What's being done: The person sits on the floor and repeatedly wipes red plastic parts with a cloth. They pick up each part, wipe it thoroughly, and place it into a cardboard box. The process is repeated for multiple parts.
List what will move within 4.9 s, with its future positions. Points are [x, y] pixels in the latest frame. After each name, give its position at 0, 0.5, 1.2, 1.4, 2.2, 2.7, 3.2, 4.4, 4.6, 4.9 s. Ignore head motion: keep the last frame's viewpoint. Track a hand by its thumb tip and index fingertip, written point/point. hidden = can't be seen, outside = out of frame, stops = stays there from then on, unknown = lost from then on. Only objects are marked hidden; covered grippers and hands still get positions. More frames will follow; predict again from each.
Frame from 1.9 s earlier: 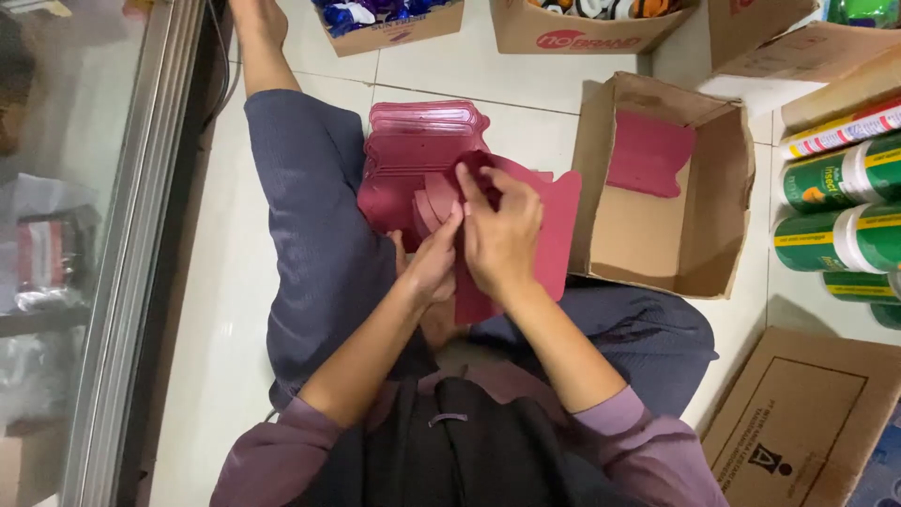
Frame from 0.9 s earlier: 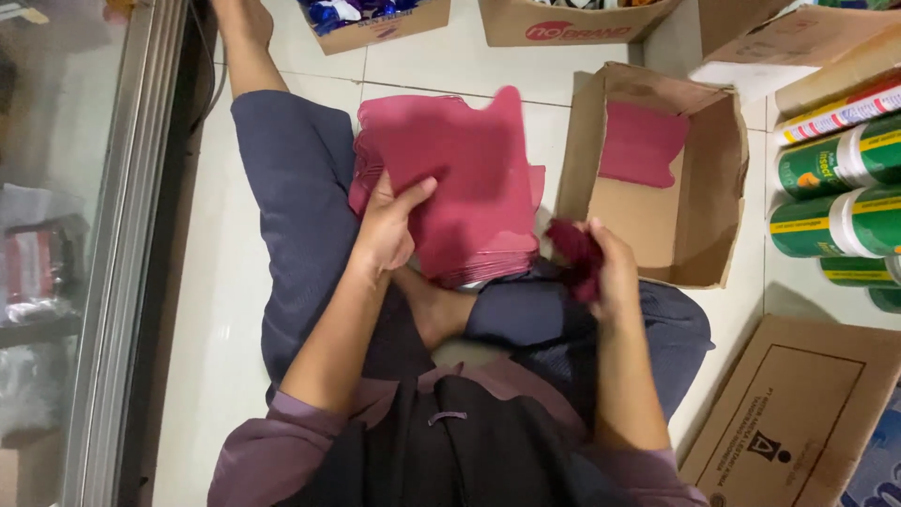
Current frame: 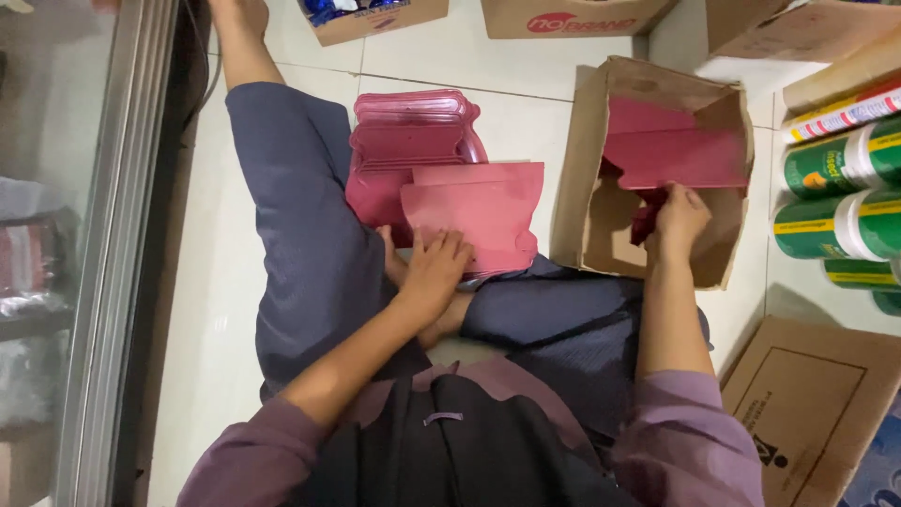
dark maroon cloth: [646, 217] [613, 197] [615, 199] [472, 207] [557, 134] [438, 212] [441, 203] [517, 237] [472, 259] [566, 249]
red plastic panel: [676, 158] [645, 140] stops
red plastic panel: [474, 223] [474, 223] [474, 190] [490, 204] [482, 222] [488, 209] [496, 222] [466, 166] [470, 165] [462, 160]
left hand: [462, 261]/[469, 248] [445, 261]/[418, 255] [416, 195]/[420, 207] [427, 137]/[395, 198] [440, 179]/[403, 206] [426, 151]/[449, 174] [403, 158]/[418, 170] [371, 133]/[439, 130] [373, 138]/[444, 132] [359, 131]/[422, 126]
right hand: [657, 185]/[651, 187] [608, 158]/[618, 181] [639, 161]/[625, 145] [476, 222]/[496, 204] [560, 160]/[554, 124] [430, 253]/[421, 215] [438, 240]/[426, 205] [508, 259]/[508, 228] [475, 275]/[463, 253] [580, 231]/[578, 206]

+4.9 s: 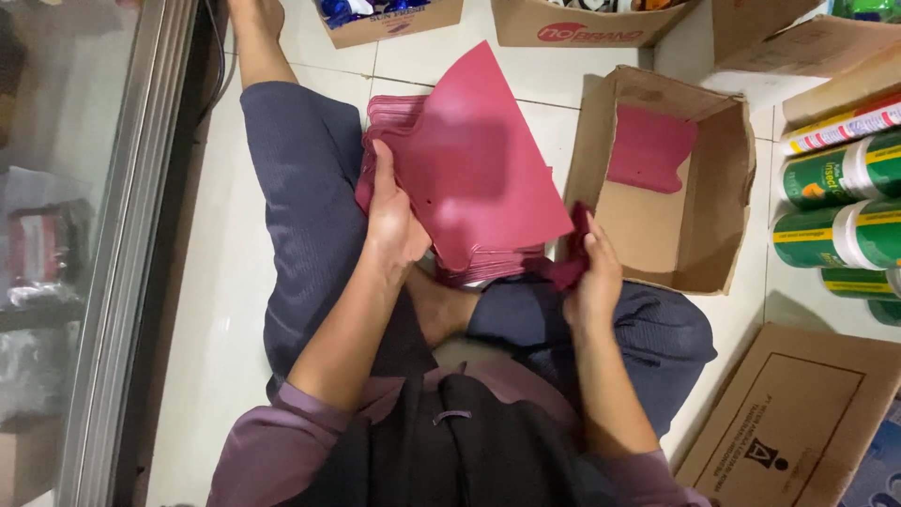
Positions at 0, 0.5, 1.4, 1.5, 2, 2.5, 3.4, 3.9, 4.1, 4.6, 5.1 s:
dark maroon cloth: [573, 251] [492, 253] [543, 155] [560, 163] [554, 157] [473, 165] [489, 218] [567, 214] [573, 286] [688, 249] [623, 213]
red plastic panel: [476, 161] [499, 204] [491, 205] [490, 204] [499, 206] [519, 228] [480, 169] [464, 170] [507, 192] [713, 176] [652, 152]
left hand: [378, 129]/[438, 126] [461, 167]/[493, 181] [452, 200]/[429, 202] [457, 200]/[425, 202] [475, 186]/[409, 203] [456, 216]/[466, 206] [429, 148]/[413, 180] [432, 156]/[415, 158] [491, 225]/[486, 200] [474, 268]/[491, 224] [464, 288]/[462, 233]
right hand: [587, 233]/[586, 209] [478, 282]/[474, 247] [519, 185]/[531, 144] [543, 185]/[565, 146] [536, 185]/[554, 142] [461, 198]/[459, 159] [482, 234]/[482, 212] [570, 223]/[568, 204] [606, 227]/[552, 252] [734, 214]/[724, 238] [642, 184]/[625, 193]

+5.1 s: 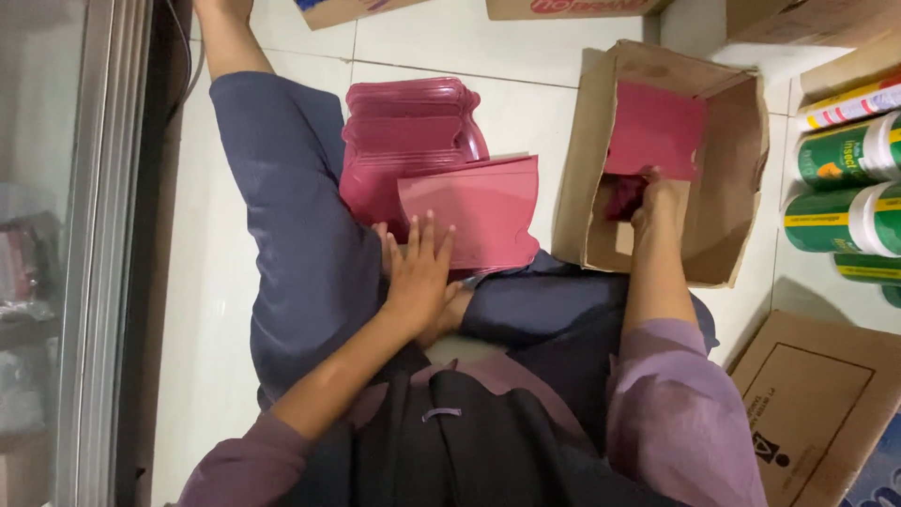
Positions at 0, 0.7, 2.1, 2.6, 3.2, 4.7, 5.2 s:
dark maroon cloth: [625, 197] [614, 188] [443, 248] [437, 212] [614, 207] [484, 199] [463, 210]
red plastic panel: [473, 214] [473, 214] [484, 231] [490, 237] [474, 227] [512, 250] [509, 240]
left hand: [456, 287]/[452, 229] [449, 274]/[423, 221] [428, 193]/[389, 223] [423, 196]/[400, 222] [402, 189]/[404, 213] [422, 196]/[461, 212] [424, 179]/[477, 196]
right hand: [646, 166]/[627, 175] [584, 157]/[607, 175] [423, 281]/[426, 233] [429, 256]/[427, 210] [657, 187]/[654, 150] [464, 234]/[469, 183] [449, 245]/[452, 199]

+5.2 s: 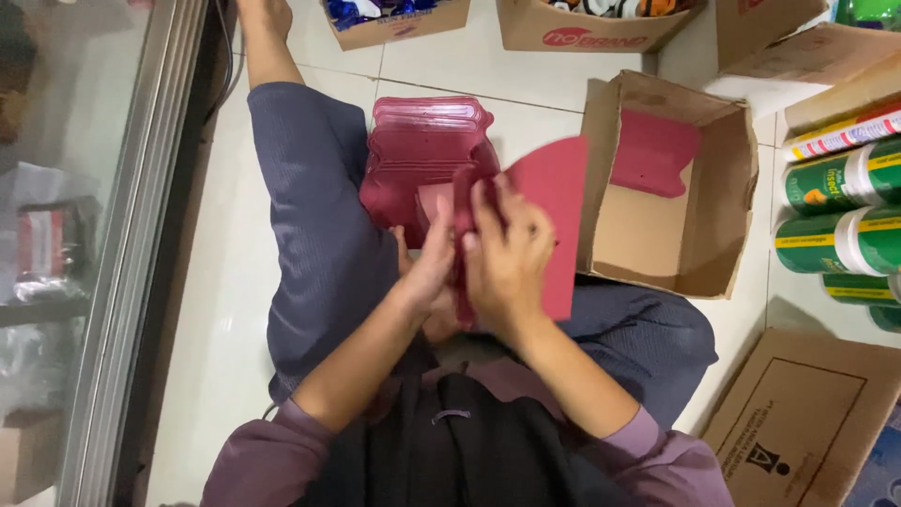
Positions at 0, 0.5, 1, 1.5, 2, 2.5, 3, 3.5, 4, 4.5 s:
dark maroon cloth: [486, 200] [503, 228] [564, 235] [516, 264] [567, 155] [568, 157] [513, 149] [483, 195] [495, 232] [582, 271]
red plastic panel: [524, 232] [490, 189] [450, 170] [501, 205] [496, 202] [497, 204] [523, 228] [508, 189] [484, 160] [497, 197]
left hand: [450, 173]/[494, 196] [435, 161]/[481, 176] [377, 153]/[428, 148] [457, 174]/[484, 201] [463, 208]/[452, 205] [467, 222]/[429, 213] [467, 232]/[474, 215] [459, 195]/[406, 197] [438, 166]/[405, 197] [480, 226]/[479, 205]
right hand: [471, 231]/[476, 189] [490, 252]/[493, 214] [569, 245]/[566, 216] [506, 270]/[508, 251] [550, 174]/[562, 138] [550, 177]/[570, 138] [495, 176]/[500, 136] [469, 212]/[473, 175] [496, 249]/[497, 222] [627, 220]/[562, 229]

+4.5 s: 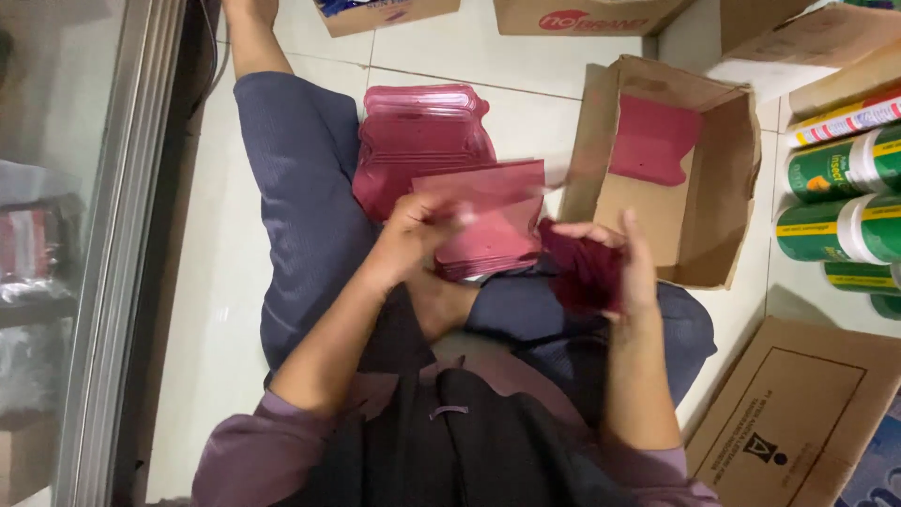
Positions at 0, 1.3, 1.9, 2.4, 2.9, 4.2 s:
dark maroon cloth: [581, 268] [609, 199] [637, 225] [549, 229] [487, 206] [514, 183]
red plastic panel: [493, 194] [652, 137] [661, 142] stops
red plastic panel: [486, 223] [486, 223] [486, 223] [494, 213] [478, 279] [494, 239]
left hand: [475, 224]/[474, 202] [452, 264]/[425, 249] [437, 257]/[428, 262] [455, 236]/[449, 240] [445, 222]/[431, 207] [438, 180]/[434, 193]
right hand: [627, 215]/[560, 224] [610, 158]/[618, 177] [645, 188]/[639, 196] [572, 211]/[561, 188] [478, 243]/[479, 202] [496, 223]/[506, 171]

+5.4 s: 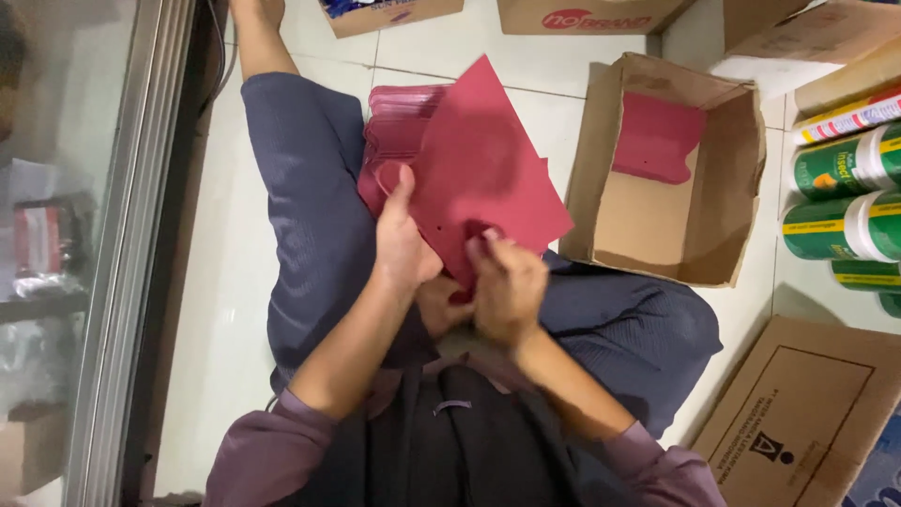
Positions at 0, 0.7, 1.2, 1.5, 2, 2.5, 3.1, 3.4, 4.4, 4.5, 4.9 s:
dark maroon cloth: [479, 253] [537, 237] [585, 224] [526, 174] [563, 149] [502, 166] [543, 198] [472, 241] [630, 273] [671, 244] [645, 208]
red plastic panel: [473, 172] [529, 245] [492, 203] [498, 219] [498, 227] [511, 210] [487, 167] [462, 147] [678, 184] [765, 177] [661, 143]
left hand: [406, 157]/[457, 155] [496, 237]/[515, 203] [451, 209]/[439, 192] [462, 237]/[426, 217] [461, 235]/[471, 220] [449, 204]/[406, 203] [434, 175]/[414, 169] [404, 147]/[402, 133] [550, 230]/[546, 183] [504, 228]/[493, 187] [457, 273]/[468, 218]
right hand: [470, 248]/[482, 231] [566, 243]/[563, 231] [605, 209]/[599, 199] [506, 216]/[515, 165] [536, 185]/[558, 139] [485, 206]/[492, 158] [533, 219]/[543, 176] [468, 239]/[475, 231] [653, 225]/[655, 230] [718, 212]/[719, 200] [641, 159]/[638, 178]

